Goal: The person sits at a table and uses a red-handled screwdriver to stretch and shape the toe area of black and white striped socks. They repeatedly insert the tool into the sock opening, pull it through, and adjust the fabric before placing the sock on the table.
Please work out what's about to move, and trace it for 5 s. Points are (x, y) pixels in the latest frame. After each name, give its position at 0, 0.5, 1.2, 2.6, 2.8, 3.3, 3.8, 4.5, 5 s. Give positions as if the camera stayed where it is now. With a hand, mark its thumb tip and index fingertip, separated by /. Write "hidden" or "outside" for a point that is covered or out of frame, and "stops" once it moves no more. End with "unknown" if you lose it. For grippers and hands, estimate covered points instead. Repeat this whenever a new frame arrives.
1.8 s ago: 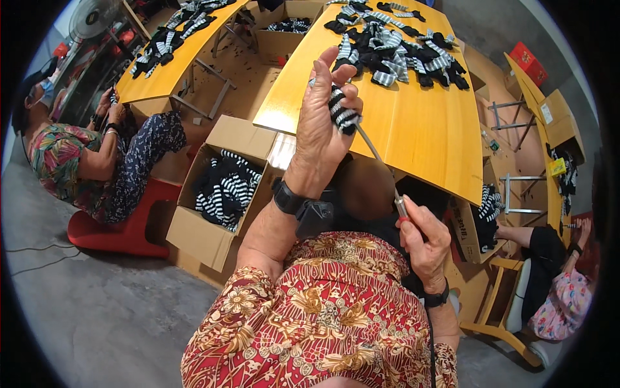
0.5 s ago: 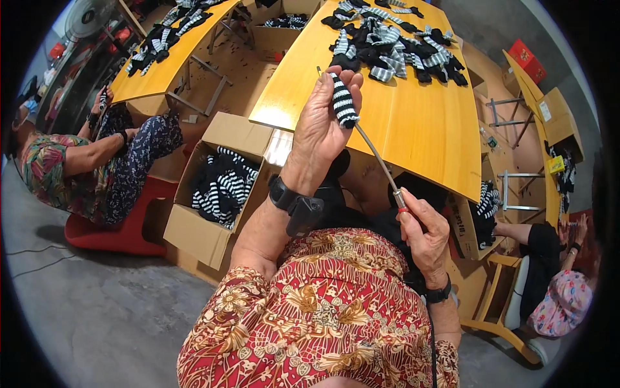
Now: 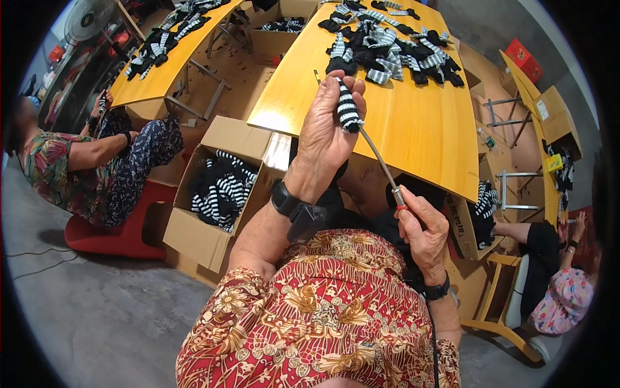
black and white striped sock: (347, 107) (354, 114) (377, 88) (373, 79) (385, 82) (384, 112) (354, 114) (344, 111) (345, 116)
red-handled screwdriver: (389, 176) (391, 176) (400, 165) (397, 156) (403, 152) (397, 160) (377, 157) (374, 153) (371, 155)
left hand: (327, 80)/(340, 75) (348, 88)/(349, 70) (377, 59)/(363, 33) (376, 96)/(378, 92) (394, 124)/(399, 120) (369, 102)/(361, 79) (334, 69)/(361, 66) (313, 64)/(340, 59) (329, 67)/(339, 57)
right hand: (405, 213)/(403, 190) (406, 211)/(402, 188) (411, 197)/(407, 174) (406, 181)/(401, 163) (410, 177)/(408, 158) (403, 183)/(408, 159) (389, 194)/(388, 168) (383, 187)/(389, 160) (390, 191)/(389, 164)

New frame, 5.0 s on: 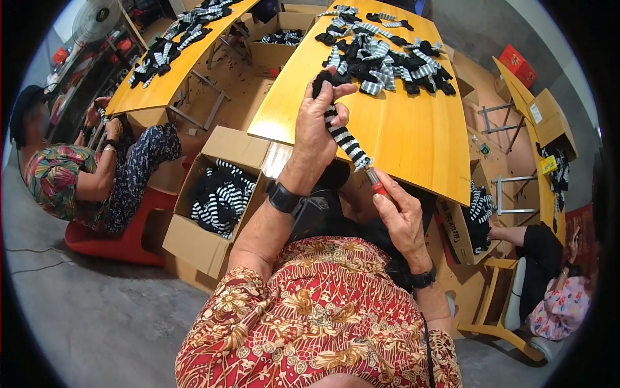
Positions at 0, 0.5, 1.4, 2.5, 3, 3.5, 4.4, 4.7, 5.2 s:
black and white striped sock: (338, 126) (367, 128) (359, 126) (374, 121) (369, 155) (375, 149) (384, 152) (378, 142) (378, 165)
red-handled screwdriver: (363, 163) (382, 158) (381, 167) (387, 150) (390, 187) (389, 186) (395, 187) stops
left hand: (323, 81)/(333, 71) (362, 82)/(376, 76) (335, 92)/(337, 95) (350, 102)/(351, 99) (341, 120)/(344, 108) (341, 116)/(341, 105) (377, 126)/(385, 125) (359, 112)/(370, 109) (369, 137)/(377, 141)
right hand: (381, 196)/(380, 170) (388, 186)/(388, 167) (393, 199)/(391, 182) (398, 183)/(394, 170) (412, 207)/(397, 199) (410, 217)/(400, 197) (410, 208)/(399, 197) (416, 213)/(404, 203) (408, 217)/(409, 197)

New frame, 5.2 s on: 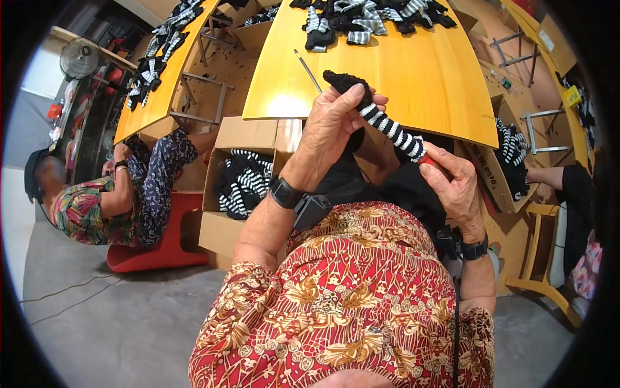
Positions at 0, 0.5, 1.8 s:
black and white striped sock: (376, 116) (370, 115) (365, 101)
left hand: (356, 87)/(369, 90) (356, 86)/(367, 90) (314, 64)/(323, 61)

